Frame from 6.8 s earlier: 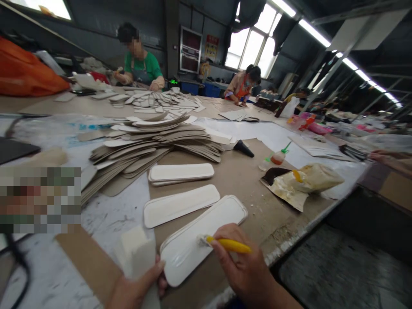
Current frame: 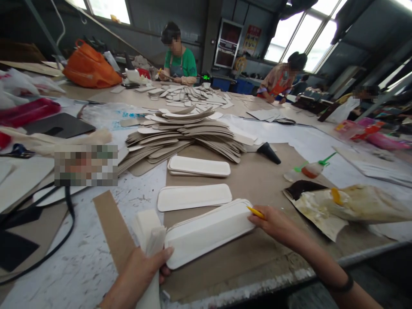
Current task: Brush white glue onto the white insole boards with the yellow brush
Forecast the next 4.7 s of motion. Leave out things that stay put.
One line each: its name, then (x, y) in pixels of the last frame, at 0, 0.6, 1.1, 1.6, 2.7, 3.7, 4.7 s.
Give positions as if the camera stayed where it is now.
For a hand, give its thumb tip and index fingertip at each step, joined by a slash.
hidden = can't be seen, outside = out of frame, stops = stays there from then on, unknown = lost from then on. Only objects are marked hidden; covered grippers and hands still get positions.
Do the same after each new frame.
yellow glue brush: (259, 215) (249, 209) (266, 212) hidden (252, 203) (239, 179) (237, 178)
bundle of white strips: (151, 249) (154, 242) (150, 248) (132, 266) (129, 231) hidden (143, 198)
white insole board: (209, 234) (209, 234) (209, 237) (209, 241) (198, 216) (199, 196) (193, 197)
thin white strip: (209, 234) (208, 235) (209, 236) (211, 239) (200, 217) (199, 197) (194, 198)
left hand: (175, 245)/(168, 260) (177, 243)/(168, 264) (173, 246)/(164, 262) (159, 251)/(155, 256) (154, 222)/(144, 236) unknown

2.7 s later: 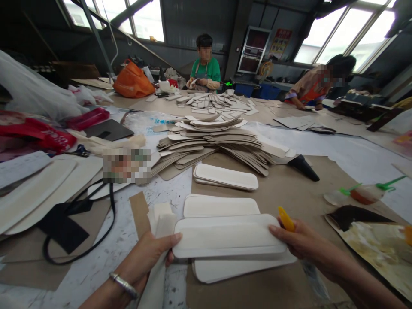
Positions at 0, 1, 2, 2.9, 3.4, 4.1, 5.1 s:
yellow glue brush: (293, 232) (272, 197) (267, 195) (260, 207) (260, 206) (260, 206) (255, 207)
bundle of white strips: (162, 240) hidden (172, 205) (169, 211) (175, 206) (174, 208) (160, 206)
white insole board: (229, 236) (224, 208) (219, 209) (220, 209) stops
thin white strip: (229, 236) (224, 204) (219, 209) (220, 209) stops
right hand: (267, 225)/(279, 238) (255, 200)/(266, 205) (265, 201)/(265, 202) (256, 209)/(254, 208) (256, 211)/(253, 209) (255, 210)/(251, 207) (254, 211)/(248, 208)

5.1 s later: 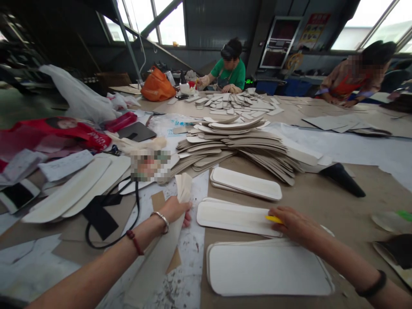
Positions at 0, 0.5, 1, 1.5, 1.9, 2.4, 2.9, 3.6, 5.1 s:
yellow glue brush: (278, 221) (337, 233) (263, 279) (297, 297) outside outside outside (302, 300) outside
bundle of white strips: (179, 208) (188, 262) (194, 276) (196, 273) (197, 273) (197, 274) (194, 274) (194, 273) (182, 276)
left hand: (193, 205)/(191, 213) (210, 262)/(205, 263) (214, 276)/(212, 281) (212, 273)/(211, 291) (215, 279)/(211, 304) (214, 281)/outside (212, 282)/outside (210, 281)/(209, 308) (206, 275)/(201, 274)
right hand: (276, 225)/(269, 220) (309, 224)/(301, 227) (247, 267)/(252, 270) (277, 285)/(283, 289) (336, 299)/(334, 292) outside outside (280, 288)/(280, 287) outside/(298, 307)

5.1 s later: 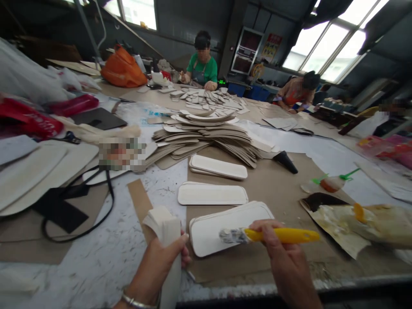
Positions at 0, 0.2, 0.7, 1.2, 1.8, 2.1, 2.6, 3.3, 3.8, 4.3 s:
yellow glue brush: (267, 235) (261, 235) (232, 249) (257, 265) (237, 226) (214, 222) (210, 224) (276, 215) (267, 213) (273, 214)
bundle of white strips: (169, 240) (169, 249) (188, 280) (192, 280) (175, 241) (177, 235) stops
thin white strip: hidden hidden (198, 277) (226, 270) (232, 247) (221, 240) (221, 239) (231, 229) stops
left hand: (190, 234)/(185, 236) (193, 246)/(188, 254) (213, 285)/(212, 283) (220, 292)/(218, 284) (196, 241)/(192, 242) (193, 242)/(192, 244) (197, 237)/(197, 242) (198, 236)/(192, 254) (200, 237)/(194, 252) (200, 234)/(193, 251)
right hand: (263, 228)/(255, 232) (249, 226)/(242, 234) (210, 248)/(214, 258) (242, 239)/(242, 241) (227, 235)/(233, 241) (211, 229)/(212, 234) (209, 231)/(211, 233) (268, 217)/(269, 222) (263, 214)/(264, 219) (271, 214)/(270, 219)

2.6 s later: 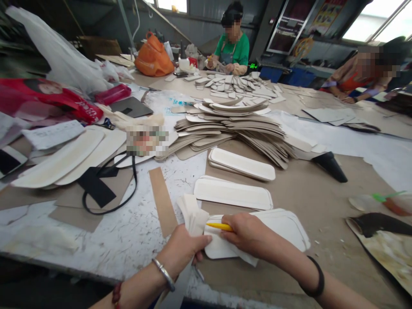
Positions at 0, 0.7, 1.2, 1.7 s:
yellow glue brush: (225, 227) (310, 234) (298, 228) (307, 231)
thin white strip: (237, 246) (250, 238) stops
left hand: (210, 238)/(209, 243) (211, 237)/(203, 254) stops
right hand: (223, 234)/(226, 236) (300, 233)/(299, 239) (292, 228)/(293, 233) (304, 231)/(301, 235)

